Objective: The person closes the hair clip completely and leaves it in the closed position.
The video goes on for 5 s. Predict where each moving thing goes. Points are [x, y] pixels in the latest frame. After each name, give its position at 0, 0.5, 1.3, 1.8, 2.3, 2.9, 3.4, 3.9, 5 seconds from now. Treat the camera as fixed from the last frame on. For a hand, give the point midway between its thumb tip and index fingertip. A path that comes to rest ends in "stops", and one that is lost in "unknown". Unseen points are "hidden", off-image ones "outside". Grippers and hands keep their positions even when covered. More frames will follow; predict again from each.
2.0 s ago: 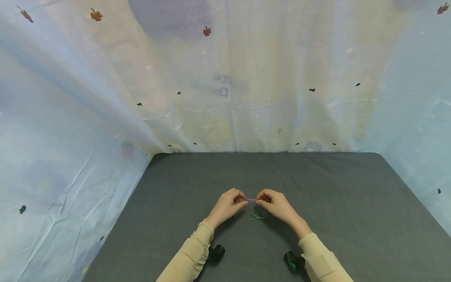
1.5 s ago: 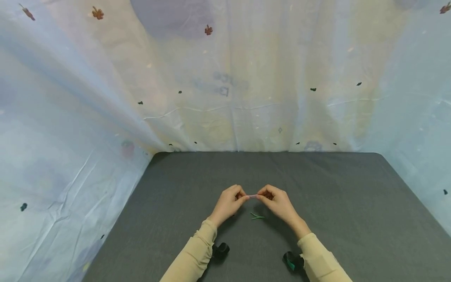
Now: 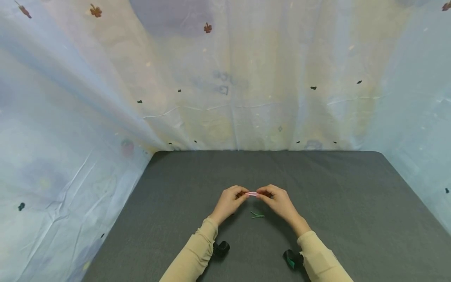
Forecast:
pink snap hair clip: [252, 193] [252, 198] [253, 203] [255, 202] [255, 202] hidden hidden hidden hidden
left hand: [247, 196] [242, 198] [240, 194] [245, 196] [255, 202] [263, 204] [271, 204] stops
right hand: [254, 196] [253, 200] [254, 203] [260, 198] [283, 201] [285, 206] [280, 204] [278, 205] [280, 199]

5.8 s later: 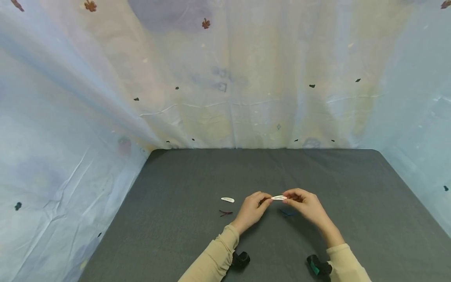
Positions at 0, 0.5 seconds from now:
left hand: [271, 201] [260, 202]

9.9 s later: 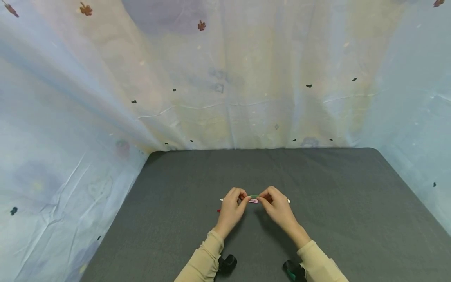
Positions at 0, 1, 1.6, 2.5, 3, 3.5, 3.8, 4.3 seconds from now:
green snap hair clip: [254, 197] [256, 199] [256, 206] [253, 211] stops
left hand: [246, 199] [248, 202] [248, 207] [245, 213] [246, 212] [259, 208] [272, 215] [278, 217]
right hand: [256, 200] [255, 203] [254, 209] [253, 214] [253, 214] [262, 210] [278, 207] [287, 215]

